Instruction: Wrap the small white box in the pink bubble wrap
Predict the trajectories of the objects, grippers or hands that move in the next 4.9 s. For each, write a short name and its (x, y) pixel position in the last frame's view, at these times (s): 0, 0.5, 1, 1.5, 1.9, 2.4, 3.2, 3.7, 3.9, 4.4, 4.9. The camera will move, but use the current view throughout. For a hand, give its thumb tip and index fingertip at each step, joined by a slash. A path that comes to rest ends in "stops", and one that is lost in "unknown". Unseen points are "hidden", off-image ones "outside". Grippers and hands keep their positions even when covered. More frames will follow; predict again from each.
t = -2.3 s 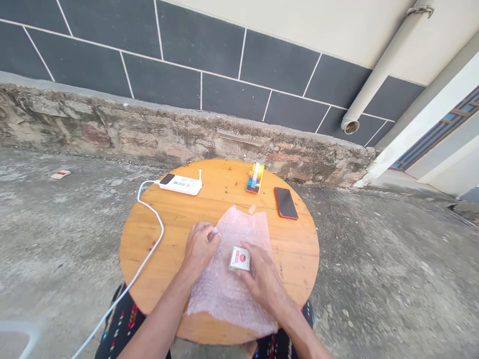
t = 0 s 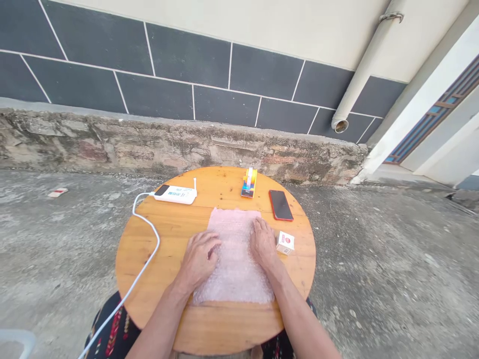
left hand: (210, 252)/(223, 244) (210, 254)/(221, 249) (209, 255)/(220, 250) (210, 255)/(220, 250) (210, 255)/(220, 249) (218, 253)/(226, 249) (219, 235)/(224, 226) (223, 239)/(226, 230) (222, 236)/(224, 227) (229, 243)/(231, 231) (227, 242)/(229, 235)
right hand: (256, 232)/(252, 221) (244, 241)/(239, 234) (237, 241)/(234, 230) (240, 240)/(238, 228) (239, 241)/(238, 229) (246, 235)/(246, 225) (246, 234)/(247, 223) (243, 237)/(243, 226) (249, 233)/(253, 221) (237, 242)/(237, 228) (247, 235)/(246, 229)

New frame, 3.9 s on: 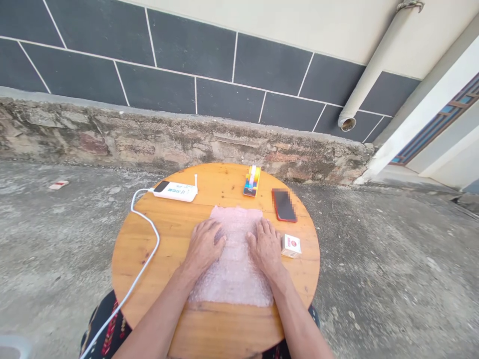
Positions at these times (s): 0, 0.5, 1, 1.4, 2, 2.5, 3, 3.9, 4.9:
pink bubble wrap sheet: (234, 255) (233, 256) (235, 261) (233, 260) (237, 259) (235, 260) (235, 260) (235, 274) (228, 284)
left hand: (223, 236)/(224, 226) (230, 244)/(232, 231) (228, 242)/(230, 235) (230, 244)/(235, 230) (226, 238)/(228, 230) (232, 247)/(236, 234) (229, 242)/(234, 225) (230, 245)/(236, 235) (225, 239)/(226, 228)
right hand: (251, 234)/(255, 221) (238, 243)/(238, 228) (249, 236)/(247, 229) (239, 243)/(237, 228) (250, 236)/(249, 227) (243, 240)/(242, 227) (245, 237)/(244, 222) (250, 237)/(247, 236) (243, 241)/(241, 229)

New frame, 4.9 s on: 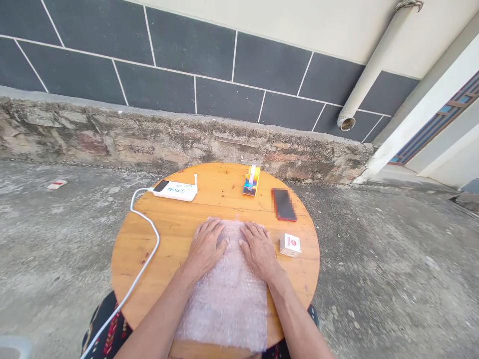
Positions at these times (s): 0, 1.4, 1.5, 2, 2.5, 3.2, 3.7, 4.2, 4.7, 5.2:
pink bubble wrap sheet: (228, 283) (229, 273) (229, 268) (230, 258) (230, 244) (229, 238) (229, 239) (232, 241) (231, 242) (230, 246)
left hand: (225, 239)/(226, 227) (230, 247)/(234, 236) (227, 244)/(232, 232) (226, 242)/(231, 238) (229, 245)/(231, 227) (222, 243)/(230, 224) (222, 247)/(228, 246) (230, 256)/(242, 251) (235, 265)/(246, 252) (225, 298)/(240, 286)
right hand: (243, 240)/(241, 228) (247, 240)/(241, 230) (254, 237)/(247, 228) (247, 239)/(242, 234) (232, 259)/(233, 236) (252, 238)/(248, 235) (248, 243)/(247, 245) (250, 241)/(238, 233) (250, 240)/(238, 231) (250, 239)/(240, 235)

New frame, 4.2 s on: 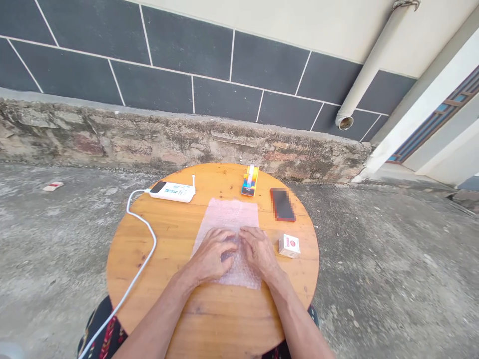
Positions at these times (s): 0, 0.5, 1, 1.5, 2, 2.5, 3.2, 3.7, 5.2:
small white box with red logo: (290, 246) (290, 246) (290, 246) (290, 246) (290, 246) (290, 246) (287, 245) (286, 247) (228, 248)
pink bubble wrap sheet: (231, 242) (230, 243) (228, 247) (229, 249) (228, 248) (228, 250) stops
left hand: (228, 258)/(240, 252) (234, 267)/(244, 253) (223, 301)/(239, 288) (216, 247)/(230, 225) (217, 247)/(232, 226) (209, 238)/(224, 226) (207, 236)/(219, 229) (203, 234)/(214, 227) (206, 235)/(215, 230)
right hand: (248, 242)/(236, 234) (249, 241)/(236, 232) (249, 240)/(238, 236) (232, 252)/(232, 231) (241, 284)/(231, 263) (221, 300)/(211, 280) (289, 258)/(287, 240) (287, 252)/(283, 235) (234, 255)/(223, 239)

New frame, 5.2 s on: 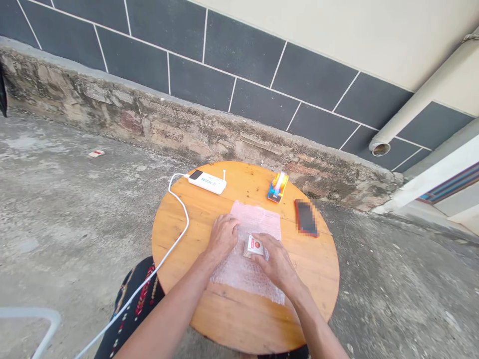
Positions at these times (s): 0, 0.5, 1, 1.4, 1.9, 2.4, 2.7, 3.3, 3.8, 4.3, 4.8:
small white box with red logo: (254, 246) (253, 246) (254, 247) (254, 247) (254, 247) (253, 254) (253, 254) (254, 255) (254, 255) (256, 265) (252, 266)
pink bubble wrap sheet: (251, 250) (251, 250) (251, 250) (251, 250) (255, 247) (254, 255) (254, 259) (258, 248) (259, 244) (258, 252) (256, 263)
left hand: (234, 229)/(242, 227) (234, 229)/(242, 227) (234, 229)/(242, 227) (233, 226)/(240, 223) (236, 277)/(249, 278) (238, 285)/(247, 291) (237, 287)/(246, 294) (244, 265)/(249, 271) (252, 255)/(255, 259) (256, 264)/(253, 271) (240, 296)/(244, 303)
right hand: (259, 255)/(251, 237) (258, 254)/(250, 237) (260, 280)/(252, 264) (262, 286)/(251, 288) (260, 291)/(252, 295) (260, 265)/(258, 241) (261, 264)/(258, 243) (267, 292)/(270, 261) (276, 271)/(270, 275) (287, 276)/(280, 287) (258, 279)/(252, 256)

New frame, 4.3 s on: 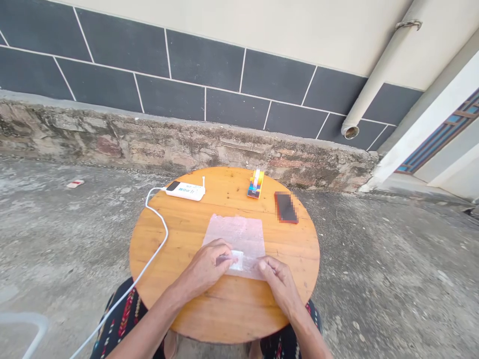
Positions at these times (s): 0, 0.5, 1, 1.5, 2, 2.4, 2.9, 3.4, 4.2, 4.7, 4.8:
pink bubble wrap sheet: (236, 247) (234, 258) (234, 256) (236, 248) (239, 251) (237, 251) (238, 252) (237, 248) stops
left hand: (233, 259)/(232, 266) (219, 291)/(224, 298) (220, 284)/(225, 292) (233, 255)/(234, 260) (230, 257)/(234, 263) (228, 259)/(231, 262) (231, 258)/(233, 258) (231, 257)/(234, 253) (195, 271)/(192, 266) (209, 263)/(204, 269) (212, 261)/(206, 269)
right hand: (262, 263)/(259, 276) (238, 273)/(229, 252) (240, 264)/(236, 243) (256, 265)/(255, 252) (262, 263)/(260, 255) (263, 264)/(264, 255) (266, 265)/(269, 253) (241, 270)/(231, 267) (240, 271)/(232, 270) stops

